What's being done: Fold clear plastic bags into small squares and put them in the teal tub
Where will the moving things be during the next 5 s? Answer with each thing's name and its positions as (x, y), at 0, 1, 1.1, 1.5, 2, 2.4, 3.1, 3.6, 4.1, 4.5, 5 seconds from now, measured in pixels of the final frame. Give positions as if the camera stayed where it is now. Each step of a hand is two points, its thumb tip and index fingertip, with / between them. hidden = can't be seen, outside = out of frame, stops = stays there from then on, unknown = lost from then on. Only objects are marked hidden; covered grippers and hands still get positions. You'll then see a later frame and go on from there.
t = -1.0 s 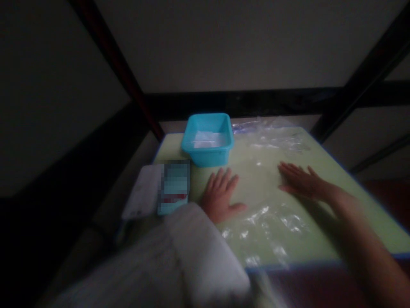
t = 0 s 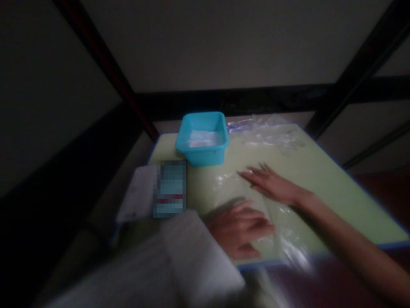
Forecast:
clear plastic glove-shaped bag: (264, 212) (263, 203) (265, 203) (258, 200) (265, 198) (263, 197) (253, 197) (258, 198) (260, 197) (257, 195) (255, 195)
left hand: (264, 254)/(274, 228) (244, 206)/(239, 179) (244, 205)/(238, 179) (241, 202)/(233, 176) (251, 219)/(247, 188) (251, 221)/(247, 188) (246, 225)/(241, 189) (246, 230)/(241, 188) (247, 231)/(253, 208) (247, 228)/(253, 215) (247, 225)/(252, 218)
right hand: (253, 188)/(241, 174) (267, 176)/(261, 158) (272, 172)/(267, 155) (272, 193)/(269, 168) (275, 178)/(269, 162) (266, 195)/(266, 169) (261, 215)/(262, 184) (288, 229)/(282, 194) (322, 245)/(301, 240) (281, 205)/(268, 201) (271, 226)/(260, 193)

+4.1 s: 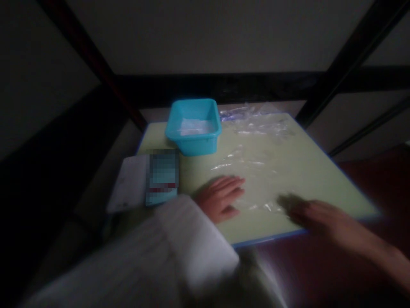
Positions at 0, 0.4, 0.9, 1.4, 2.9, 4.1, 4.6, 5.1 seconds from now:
clear plastic glove-shaped bag: (251, 183) (248, 181) (247, 181) (249, 180) (240, 184) (237, 184) (242, 183) (243, 183)
left hand: (238, 214)/(244, 194) (239, 212)/(244, 200) (239, 209)/(244, 203) (237, 206)/(243, 201) (218, 180)/(220, 167) (232, 192)/(227, 169) (234, 200)/(240, 194) (244, 217)/(253, 210)
right hand: (305, 222)/(287, 219) (270, 189)/(258, 187) (261, 209)/(251, 179) (260, 223)/(255, 183) (259, 172)/(255, 176) (239, 182)/(238, 158) (261, 169)/(259, 160) (253, 160)/(248, 151)

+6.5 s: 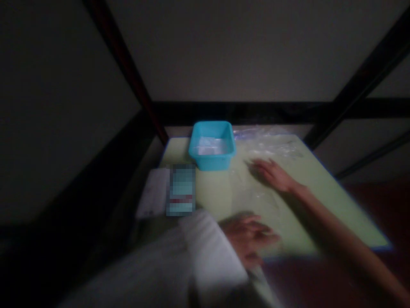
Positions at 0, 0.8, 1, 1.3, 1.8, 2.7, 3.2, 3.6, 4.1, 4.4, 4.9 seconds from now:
clear plastic glove-shaped bag: (253, 203) (255, 212) (256, 214) (257, 211) (256, 187) (253, 191) (254, 189) (253, 189) (252, 190) (253, 189) (258, 189)
left hand: (267, 267)/(280, 239) (245, 199)/(250, 198) (246, 201)/(250, 202) (246, 200)/(252, 207) (245, 193)/(247, 195) (256, 216)/(254, 194) (250, 219)/(247, 192) (244, 213)/(249, 199) (244, 212)/(248, 200) (245, 210)/(250, 200) (238, 196)/(243, 198)
right hand: (261, 171)/(252, 165) (287, 264)/(269, 226) (284, 259)/(267, 238) (286, 240)/(270, 231) (273, 175)/(275, 187) (254, 215)/(253, 189) (270, 214)/(269, 189) (278, 211)/(271, 209) (279, 209)/(275, 207) (281, 207)/(274, 202) (286, 195)/(281, 195)

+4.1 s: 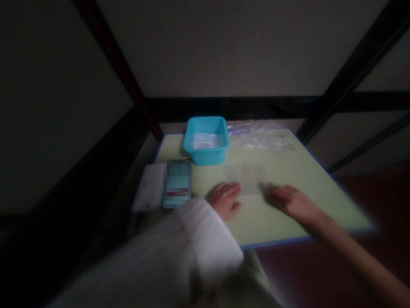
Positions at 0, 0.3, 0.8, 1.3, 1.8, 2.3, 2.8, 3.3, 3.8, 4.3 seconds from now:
clear plastic glove-shaped bag: (247, 182) (247, 181) (252, 181) (254, 189) (251, 185) (248, 190) (251, 192) (249, 192) (247, 192) (244, 191)
left hand: (239, 203)/(243, 192) (239, 202)/(244, 193) (232, 188)/(237, 190) (230, 178)/(225, 184) (226, 180)/(221, 170) (229, 190)/(236, 181) (228, 189)/(235, 180) (228, 189)/(236, 181) (227, 188)/(234, 180) (240, 199)/(236, 177)
right hand: (272, 199)/(269, 198) (273, 197)/(267, 193) (277, 185)/(273, 186) (281, 178)/(283, 181) (270, 171)/(273, 175) (274, 193)/(276, 197) (276, 192)/(269, 178) (268, 204)/(256, 173) (264, 202)/(255, 171) (251, 200)/(247, 173)

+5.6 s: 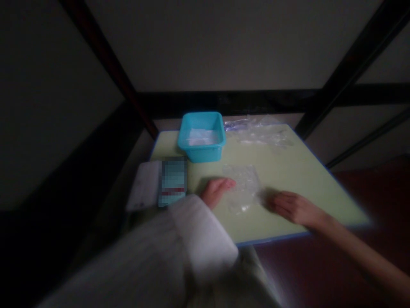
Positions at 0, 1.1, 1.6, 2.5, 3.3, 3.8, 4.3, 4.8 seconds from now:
clear plastic glove-shaped bag: (243, 188) (241, 185) (240, 176) stops
left hand: (233, 180)/(236, 186) (227, 177)/(229, 185) (223, 176)/(222, 183) (221, 180)/(216, 171) (223, 183)/(214, 163) (223, 183)/(214, 165) (222, 184)/(216, 165) (229, 192)/(236, 183)
right hand: (275, 209)/(269, 210) (266, 192)/(254, 189) (258, 177)/(256, 177) (257, 172)/(257, 163) (262, 171)/(258, 169) (257, 168)/(256, 162) (257, 171)/(254, 164) (259, 172)/(254, 162)

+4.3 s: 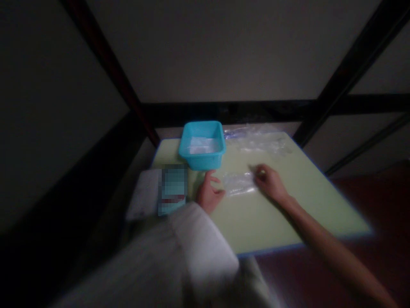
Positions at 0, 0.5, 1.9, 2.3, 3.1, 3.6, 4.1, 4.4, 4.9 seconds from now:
left hand: (223, 192)/(216, 172) (230, 200)/(236, 191) (243, 226)/(251, 199) (243, 229)/(251, 202) (240, 232)/(249, 206) (226, 193)/(222, 176) (231, 200)/(235, 199) (231, 200)/(235, 200) (236, 209)/(237, 203)
right hand: (257, 179)/(254, 171) (259, 179)/(254, 170) (261, 208)/(256, 200) (261, 209)/(254, 198) (259, 210)/(254, 196) (260, 209)/(255, 196) (258, 199)/(260, 202) (256, 200)/(257, 202) (257, 202)/(248, 197)

